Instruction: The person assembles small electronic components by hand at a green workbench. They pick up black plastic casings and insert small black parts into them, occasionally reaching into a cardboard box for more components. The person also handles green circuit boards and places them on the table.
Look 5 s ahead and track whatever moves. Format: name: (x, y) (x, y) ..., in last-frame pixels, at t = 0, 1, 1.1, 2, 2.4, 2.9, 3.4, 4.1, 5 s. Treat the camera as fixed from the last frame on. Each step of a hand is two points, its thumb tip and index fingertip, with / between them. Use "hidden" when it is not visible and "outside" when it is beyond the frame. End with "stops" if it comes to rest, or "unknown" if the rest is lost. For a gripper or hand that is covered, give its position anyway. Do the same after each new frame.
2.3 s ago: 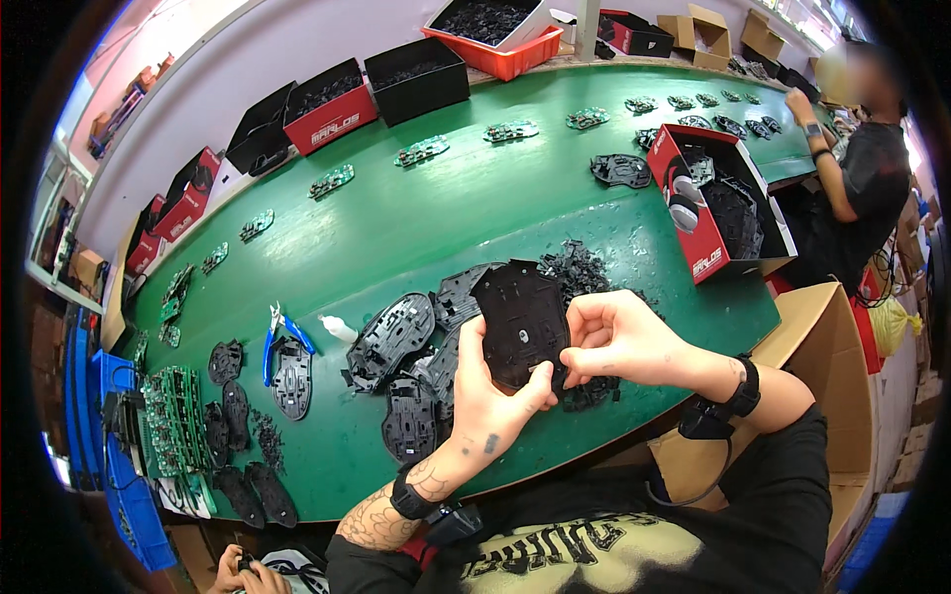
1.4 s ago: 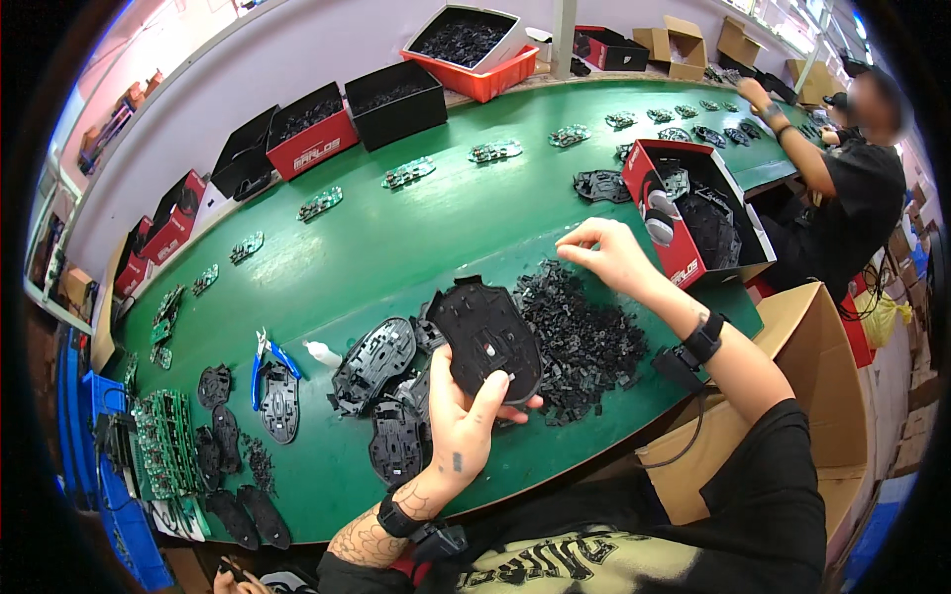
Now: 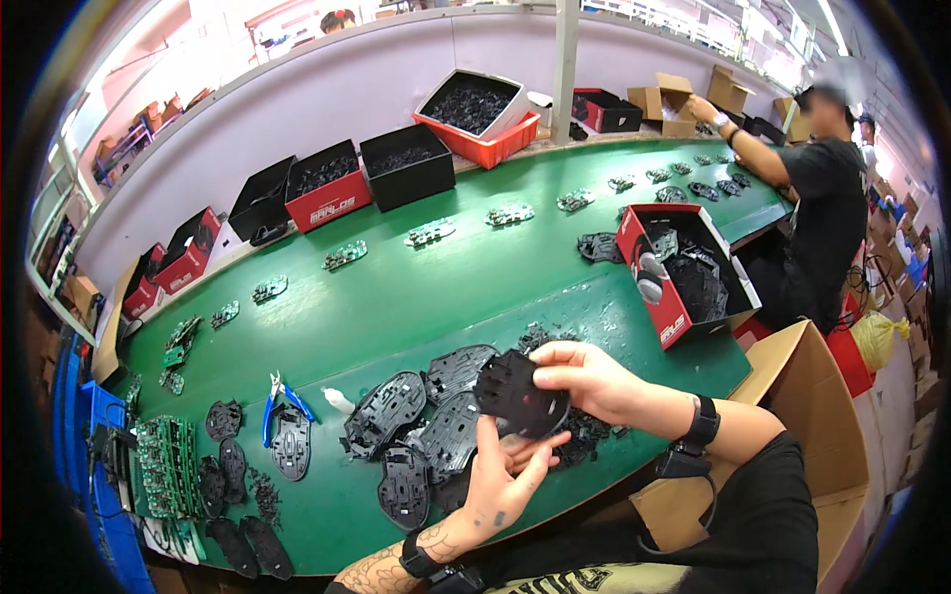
black plastic mouse casing: (522, 394) (591, 244) (590, 244) (610, 231) stops
black plastic mouse casing: (450, 432) (450, 432) (450, 432) (450, 432) (450, 432) (459, 426) (459, 434) (483, 394) (494, 407)
left hand: (542, 449)/(506, 394) (573, 499)/(587, 458) (573, 499)/(586, 457) (572, 498)/(585, 454) (572, 496)/(589, 456) (457, 428)/(432, 379) (459, 427)/(451, 398) (462, 398)/(474, 377) (487, 405)/(482, 379)
right hand: (540, 377)/(523, 367) (557, 264)/(580, 242) (559, 269)/(582, 246) (660, 288)/(673, 279) (679, 334)/(691, 332) (569, 343)/(569, 336) (577, 352)/(580, 347) (578, 353)/(576, 349) (577, 359)/(569, 354)

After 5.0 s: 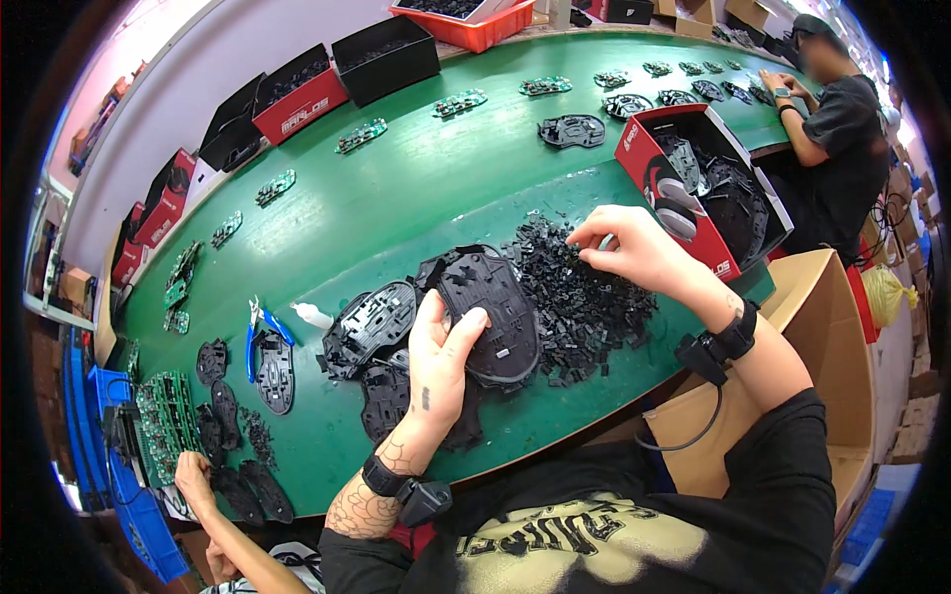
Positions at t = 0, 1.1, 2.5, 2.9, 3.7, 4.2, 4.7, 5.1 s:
black plastic mouse casing: (487, 313) (495, 314) (499, 319) (477, 312) (467, 314) (431, 309) (467, 211) (526, 150)
left hand: (479, 312)/(474, 280) (490, 310)/(479, 286) (499, 315)/(485, 286) (474, 309)/(469, 286) (463, 315)/(463, 289) (470, 315)/(429, 272) (462, 312)/(422, 264) (331, 363)/(328, 368)
right hand: (587, 256)/(578, 249) (575, 291)/(561, 283) (543, 321)/(549, 311) (543, 223)/(536, 218) (545, 207)/(547, 201) (490, 287)/(489, 271) (492, 180)/(483, 176) (534, 135)/(546, 128)

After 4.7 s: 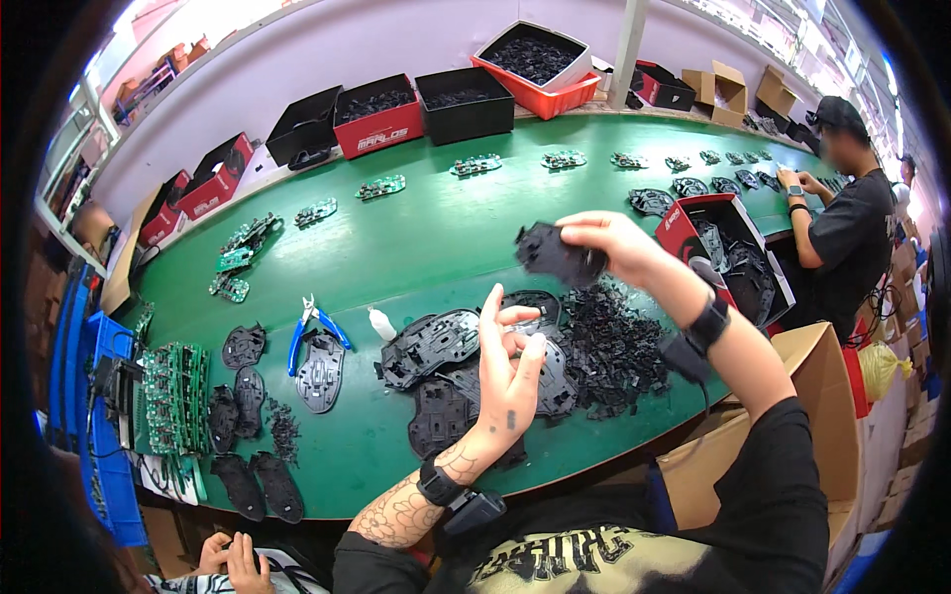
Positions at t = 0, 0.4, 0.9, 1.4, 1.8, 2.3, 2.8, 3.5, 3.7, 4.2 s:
black plastic mouse casing: (560, 254) (592, 215) (624, 214) stops
black plastic mouse casing: (431, 345) (431, 345) (442, 335) (500, 351) (530, 340) (547, 345) (543, 342) (543, 346) (541, 345) (532, 339)
left hand: (543, 337)/(512, 291) (402, 364)/(393, 369) (425, 350)/(393, 354) (489, 324)/(468, 291) (530, 312)/(531, 309) (543, 337)/(526, 308) (540, 337)/(521, 304) (542, 341)/(519, 305) (540, 344)/(517, 309) (516, 333)/(506, 308)
right hand: (571, 235)/(560, 230) (594, 203)/(605, 199) (598, 237)/(599, 234) (617, 281)/(619, 276) (621, 276)/(621, 273) (595, 356)/(585, 346) (585, 365)/(581, 356) (584, 364)/(585, 357) (576, 369)/(580, 355) (603, 280)/(597, 270)

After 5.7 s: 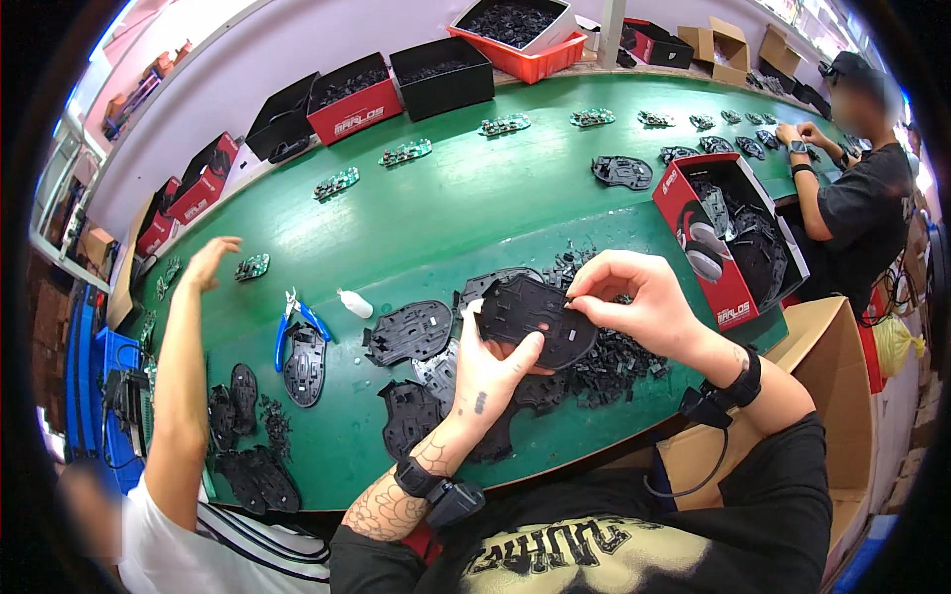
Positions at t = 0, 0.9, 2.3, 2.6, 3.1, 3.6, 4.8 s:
black plastic mouse casing: (535, 321) (552, 253) (567, 182) stops
black plastic mouse casing: (541, 389) (541, 389) (524, 349) (516, 329) (520, 330) (523, 336) (487, 318)
left hand: (540, 334)/(510, 295) (530, 355)/(515, 294) (522, 327)/(518, 323) (505, 316)/(504, 301) (513, 327)/(503, 306) (520, 330)/(510, 308) (475, 314)/(477, 301)
right hand: (583, 302)/(577, 291) (566, 237)/(557, 233) (601, 256)/(599, 250) (608, 258)/(610, 251) (577, 348)/(567, 342) (573, 359)/(568, 349) (565, 363)/(561, 350)

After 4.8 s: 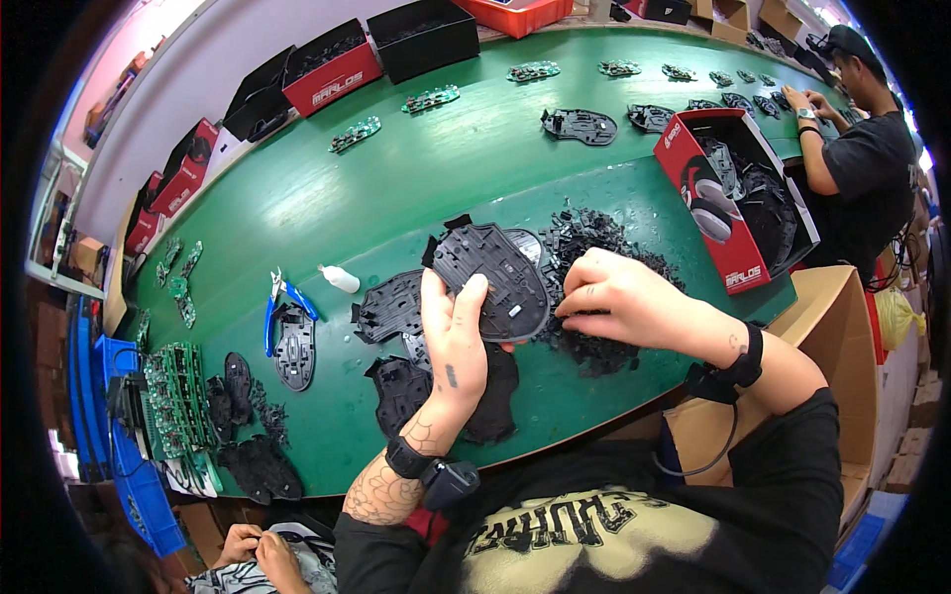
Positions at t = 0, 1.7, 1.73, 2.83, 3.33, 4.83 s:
black plastic mouse casing: (489, 281) (509, 154) (513, 147) (529, 143) stops
black plastic mouse casing: (493, 401) (493, 401) (493, 401) (523, 382) (520, 376) (513, 298)
left hand: (475, 277)/(478, 263) (471, 304)/(459, 267) (492, 309)/(484, 277) (514, 380)/(516, 333) (511, 383)/(503, 355) (521, 301)/(504, 275)
right hand: (576, 326)/(570, 313) (521, 149)/(520, 148) (519, 141)/(521, 140) (619, 242)/(620, 234) (618, 232)/(617, 225) (569, 323)/(567, 312)

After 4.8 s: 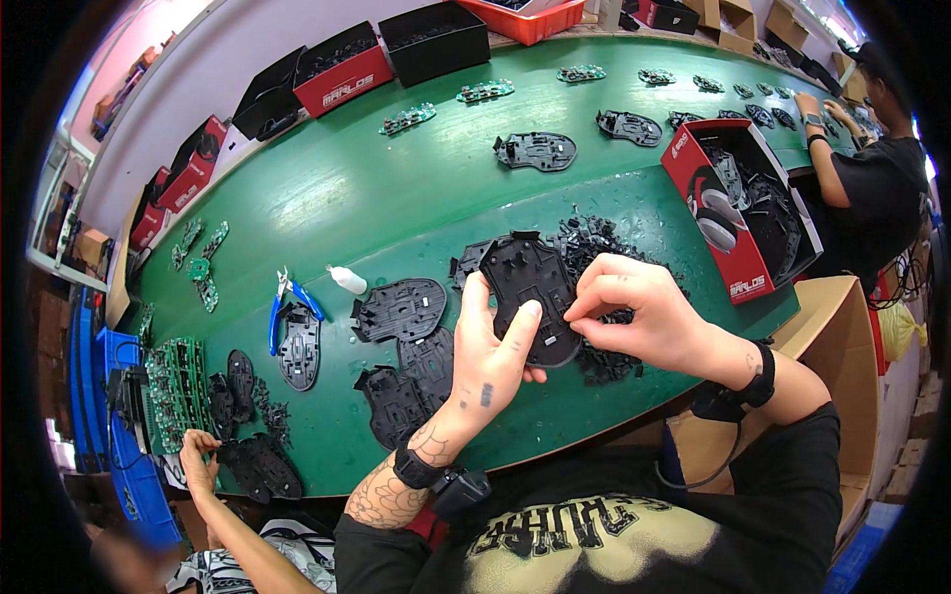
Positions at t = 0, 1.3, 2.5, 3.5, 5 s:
black plastic mouse casing: (530, 298) (525, 297) (521, 293) (536, 310) (473, 165)
left hand: (536, 302)/(518, 277) (526, 298)/(509, 276) (511, 293)/(508, 274) (551, 316)/(519, 256) (557, 351)/(566, 333)
right hand: (584, 327)/(582, 315) (593, 273)/(593, 265) (577, 258)/(578, 246) (571, 280)/(560, 262) (477, 151)/(479, 143)

